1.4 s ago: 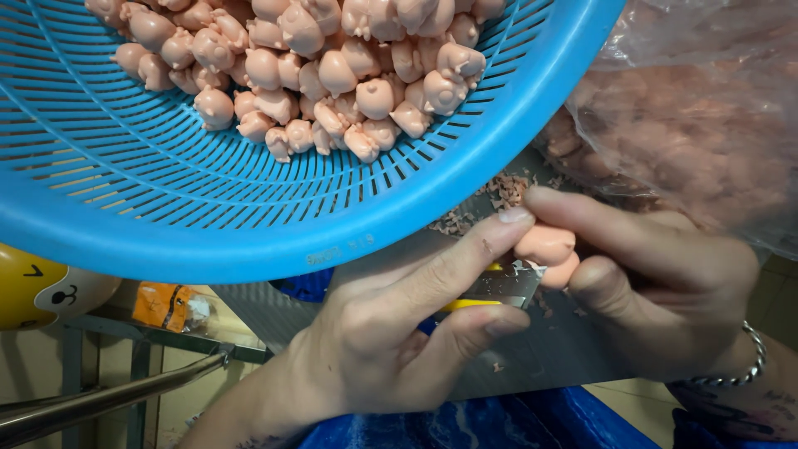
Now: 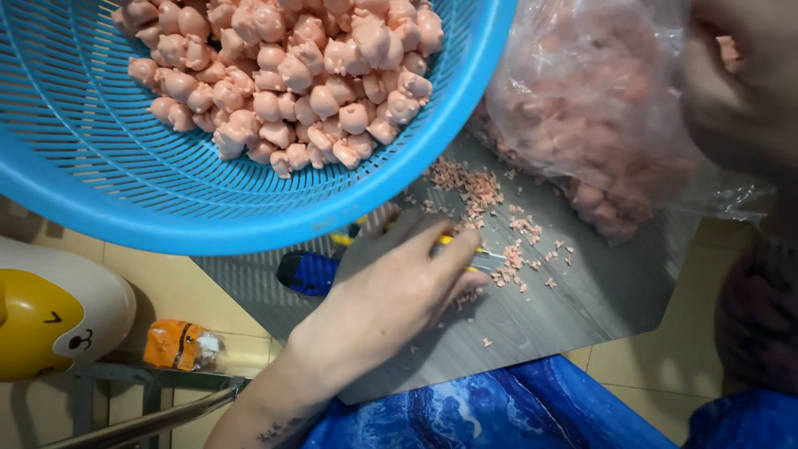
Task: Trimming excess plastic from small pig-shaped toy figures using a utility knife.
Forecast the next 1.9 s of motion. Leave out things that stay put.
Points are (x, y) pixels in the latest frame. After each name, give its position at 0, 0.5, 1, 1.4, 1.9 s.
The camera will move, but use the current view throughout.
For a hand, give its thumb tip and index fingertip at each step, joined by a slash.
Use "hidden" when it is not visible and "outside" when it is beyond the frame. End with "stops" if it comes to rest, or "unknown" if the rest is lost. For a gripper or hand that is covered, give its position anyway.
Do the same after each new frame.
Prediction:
yellow utility knife: (436, 247) (405, 249) (396, 242) (382, 223) (382, 223)
clear plastic bag of pink toy pigs: (592, 122) (583, 112) (576, 104) (572, 100) (557, 98)
left hand: (482, 279)/(469, 239) (364, 259)/(382, 206) (340, 245)/(331, 218) (506, 196)/(474, 142) (589, 151)/(584, 82)

